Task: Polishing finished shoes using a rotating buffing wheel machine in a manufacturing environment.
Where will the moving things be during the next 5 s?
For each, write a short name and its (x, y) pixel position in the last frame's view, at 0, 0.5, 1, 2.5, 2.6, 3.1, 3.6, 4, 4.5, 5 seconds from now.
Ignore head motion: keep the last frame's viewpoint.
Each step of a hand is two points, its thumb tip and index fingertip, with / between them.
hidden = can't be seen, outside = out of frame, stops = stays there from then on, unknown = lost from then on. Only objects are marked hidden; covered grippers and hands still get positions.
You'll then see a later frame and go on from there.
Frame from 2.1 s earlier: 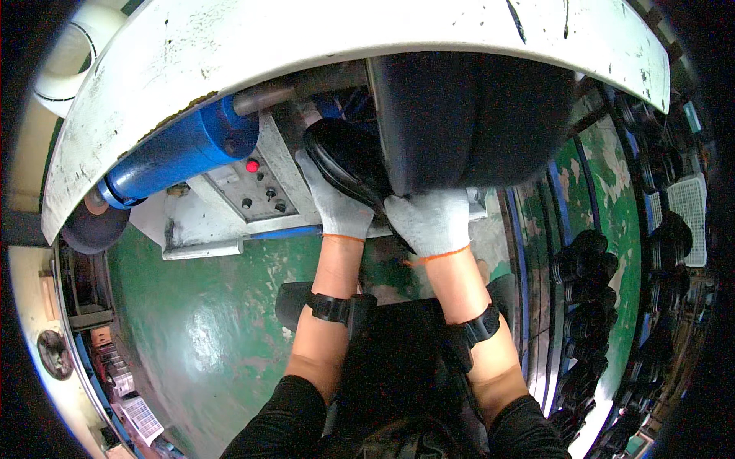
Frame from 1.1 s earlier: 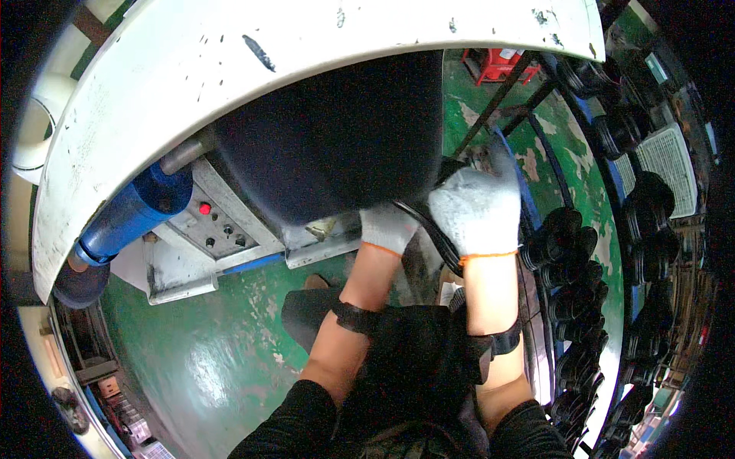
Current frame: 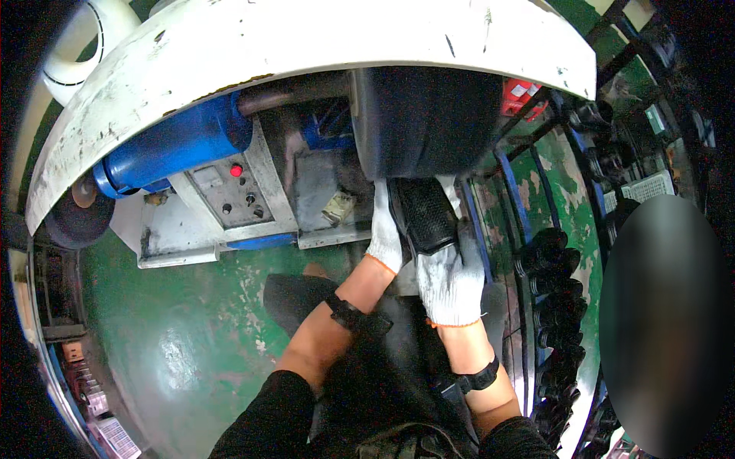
black leather shoe: (425, 218) (459, 265) hidden hidden hidden hidden hidden hidden hidden hidden
black leather shoe: hidden hidden hidden outside outside (455, 341) (398, 258) (388, 222) (388, 198) (367, 182)
left hand: (373, 178)/(415, 172) (453, 229)/(526, 230) (580, 343)/(593, 358) (505, 312)/(527, 306) (469, 293)/(498, 286) (368, 236)/(407, 218) (336, 192)/(378, 187) (341, 159)/(375, 155) (341, 143)/(365, 142) (332, 162)/(348, 155)
right hand: (464, 219)/(437, 191) (474, 398)/(485, 395) unknown

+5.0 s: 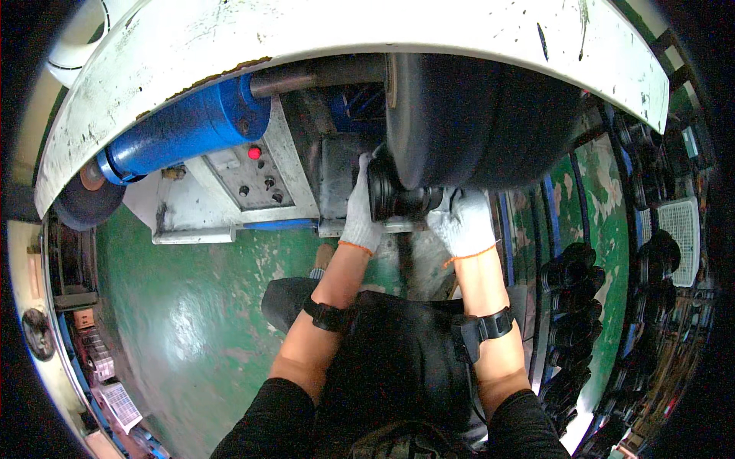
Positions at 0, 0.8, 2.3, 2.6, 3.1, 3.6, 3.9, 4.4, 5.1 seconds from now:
black leather shoe: (400, 195) (412, 237) (362, 174) (368, 172) (460, 228) (463, 225) (435, 223) (455, 221) (540, 357)
left hand: (359, 153)/(378, 145) (367, 152)/(383, 149) (323, 149)/(346, 129) (319, 146)/(342, 122) (403, 162)/(426, 148) (413, 159)/(434, 145) (394, 160)/(424, 143) (405, 183)/(445, 176) (509, 294)/(574, 288)
right hand: (437, 194)/(444, 190) (455, 179)/(450, 162) (420, 193)/(417, 165) (403, 178)/(409, 152) (512, 177)/(503, 195) (520, 174)/(526, 210) (517, 182)/(522, 194) (504, 224)/(474, 197) (486, 427)/(504, 423)

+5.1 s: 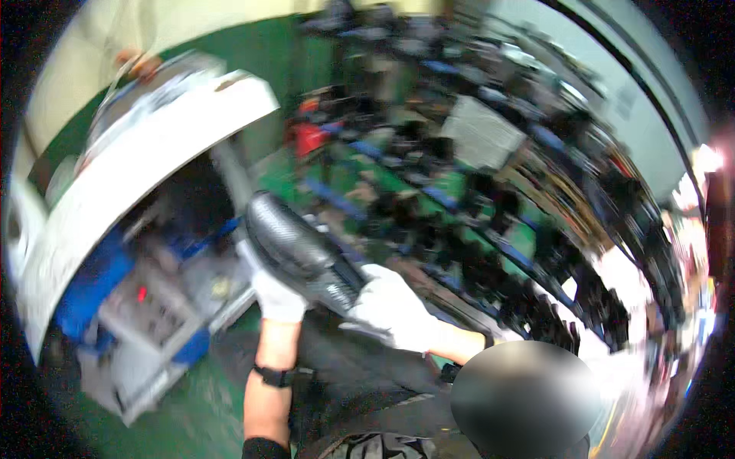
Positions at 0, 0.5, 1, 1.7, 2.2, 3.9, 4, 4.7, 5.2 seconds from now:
black leather shoe: (304, 255) (638, 185) (613, 175) (613, 175) hidden hidden hidden hidden hidden
black leather shoe: hidden (660, 224) (604, 267) (518, 311) (309, 298) (225, 262) (225, 262) (238, 278) (232, 266)
left hand: (240, 241)/(287, 212) (392, 243)/(430, 243) (374, 263)/(402, 262) (386, 280)/(408, 284) (270, 281)/(299, 262) (191, 256)/(197, 251) (192, 255)/(199, 249) (191, 250)/(209, 247) (220, 248)/(229, 236)
right hand: (351, 327)/(363, 315) (617, 231)/(631, 230) (627, 160)/(640, 149) (496, 320)/(488, 331) (320, 316)/(342, 325) (242, 249)/(245, 247) (243, 249)/(247, 247) (255, 240)/(245, 234) (259, 229)/(246, 212)

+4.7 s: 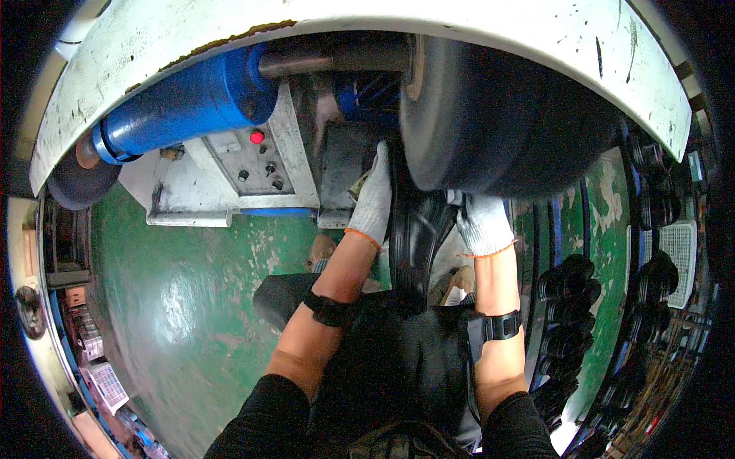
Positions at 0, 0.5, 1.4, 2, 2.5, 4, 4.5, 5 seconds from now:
black leather shoe: (418, 239) (422, 219) (374, 166) (396, 192) (481, 241) (462, 246) (539, 395) hidden
left hand: (381, 141)/(404, 151) (427, 180)/(447, 170) (337, 136)/(363, 116) (337, 129)/(372, 114) (432, 168)/(454, 157) (412, 183)/(493, 207) (549, 374)/(613, 354) (589, 424)/(591, 439)
right hand: (464, 193)/(459, 177) (478, 185)/(481, 153) (433, 189)/(436, 155) (426, 192)/(427, 164) (511, 195)/(514, 172) (452, 307)/(457, 284) outside unknown

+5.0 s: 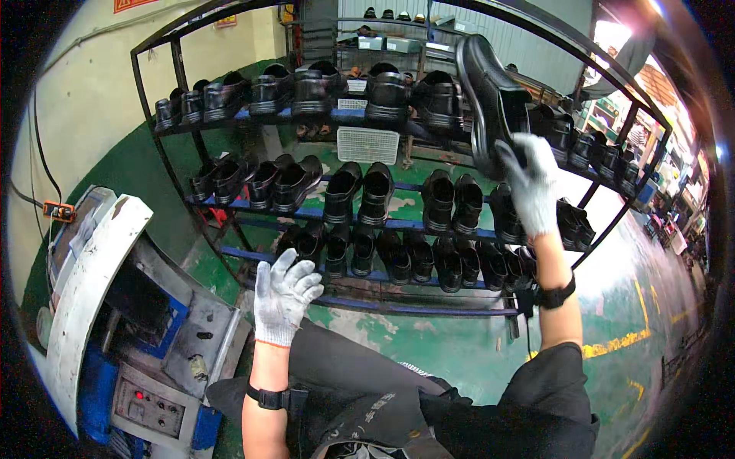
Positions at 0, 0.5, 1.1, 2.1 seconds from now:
black leather shoe: (543, 124) (508, 197) (468, 263) (186, 337)
left hand: (259, 265)/(292, 251) (269, 276)/(294, 268) (290, 286)/(309, 283) (174, 351)/(184, 324)
right hand: (499, 154)/(510, 143) (520, 91)/(531, 82) (444, 289)/(451, 284) (200, 320)/(192, 320)

